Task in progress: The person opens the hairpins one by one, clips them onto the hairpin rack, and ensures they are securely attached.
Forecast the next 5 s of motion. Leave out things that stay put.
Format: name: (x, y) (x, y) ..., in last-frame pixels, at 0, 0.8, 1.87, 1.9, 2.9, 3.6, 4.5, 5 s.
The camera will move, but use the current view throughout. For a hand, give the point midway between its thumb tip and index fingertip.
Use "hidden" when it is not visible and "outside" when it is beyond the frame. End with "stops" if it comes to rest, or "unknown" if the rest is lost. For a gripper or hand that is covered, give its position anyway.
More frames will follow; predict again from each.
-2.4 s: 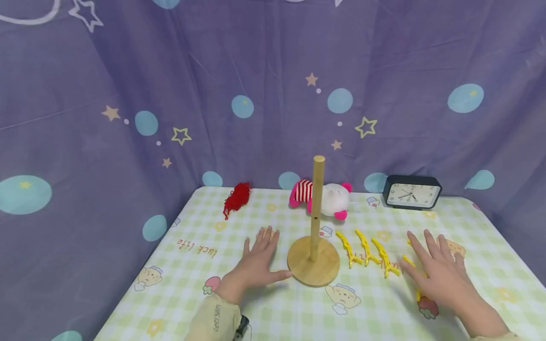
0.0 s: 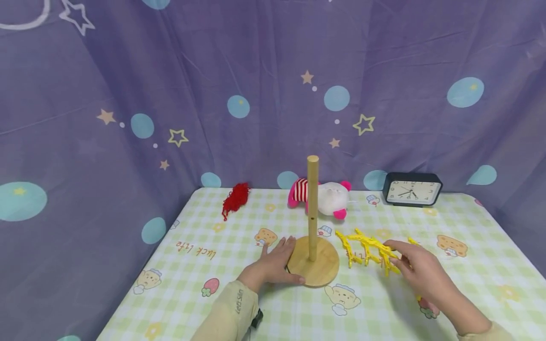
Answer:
yellow hair clip: (375, 244) (331, 250) (317, 252) stops
yellow hair clip: (414, 242) (414, 242) (414, 242) (414, 242) (414, 242) (414, 242) (424, 249) (383, 238)
right hand: (380, 254) (336, 253) (326, 252) (327, 252) (409, 256) (424, 268) (422, 261) (389, 248)

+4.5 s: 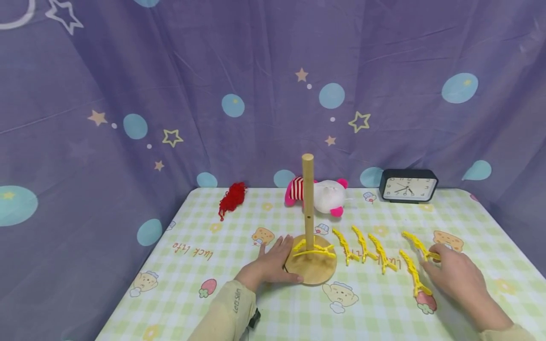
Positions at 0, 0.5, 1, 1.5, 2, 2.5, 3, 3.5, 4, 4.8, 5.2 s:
yellow hair clip: (421, 246) (378, 236) (347, 240) (319, 243) (313, 247) stops
right hand: (419, 258) (386, 245) (355, 242) (329, 243) (321, 245) (336, 245) (366, 245) (388, 257) (403, 272) (408, 291) (406, 281)

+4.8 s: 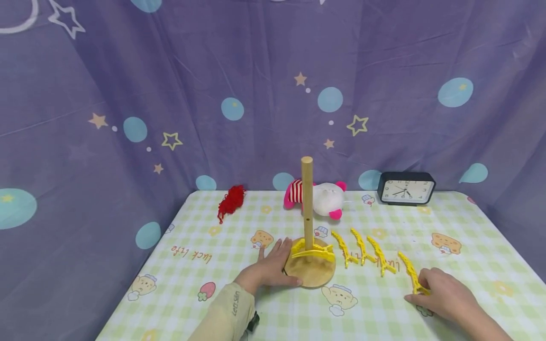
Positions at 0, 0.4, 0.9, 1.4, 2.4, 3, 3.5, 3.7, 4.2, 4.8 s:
yellow hair clip: (413, 274) (408, 265) (388, 245) (360, 240) (318, 244) (314, 248) stops
right hand: (407, 294) (405, 284) (392, 258) (369, 245) (325, 243) (326, 245) (351, 242) (363, 242) (379, 257) (377, 274)

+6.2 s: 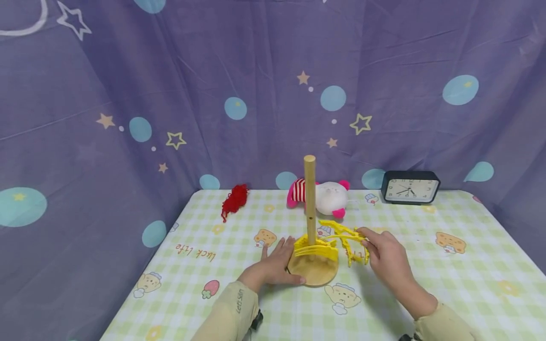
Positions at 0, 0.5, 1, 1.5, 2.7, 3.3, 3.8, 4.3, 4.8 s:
yellow hair clip: (343, 232) (319, 239) (317, 243) stops
yellow hair clip: (366, 251) (366, 251) (366, 251) (366, 251) (365, 245) (357, 229) (348, 231) (325, 234) (316, 238)
right hand: (353, 236) (327, 238) (335, 238) (360, 250) (362, 258) (364, 237) (359, 236) (336, 237) (326, 236)

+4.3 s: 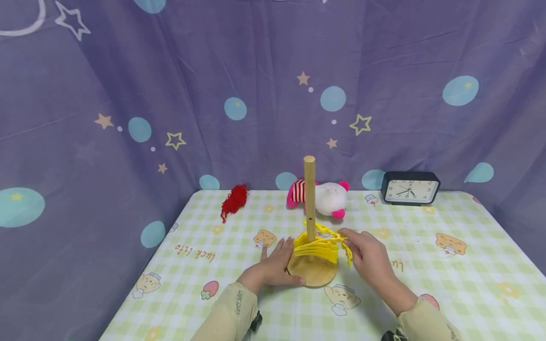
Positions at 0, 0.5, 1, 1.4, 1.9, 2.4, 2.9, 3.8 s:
yellow hair clip: (347, 250) (347, 250) (347, 250) (347, 250) (347, 247) (354, 233) (356, 223) (316, 231)
right hand: (335, 238) (326, 237) (344, 247) (343, 262) (346, 261) (357, 246) (366, 229) (328, 233)

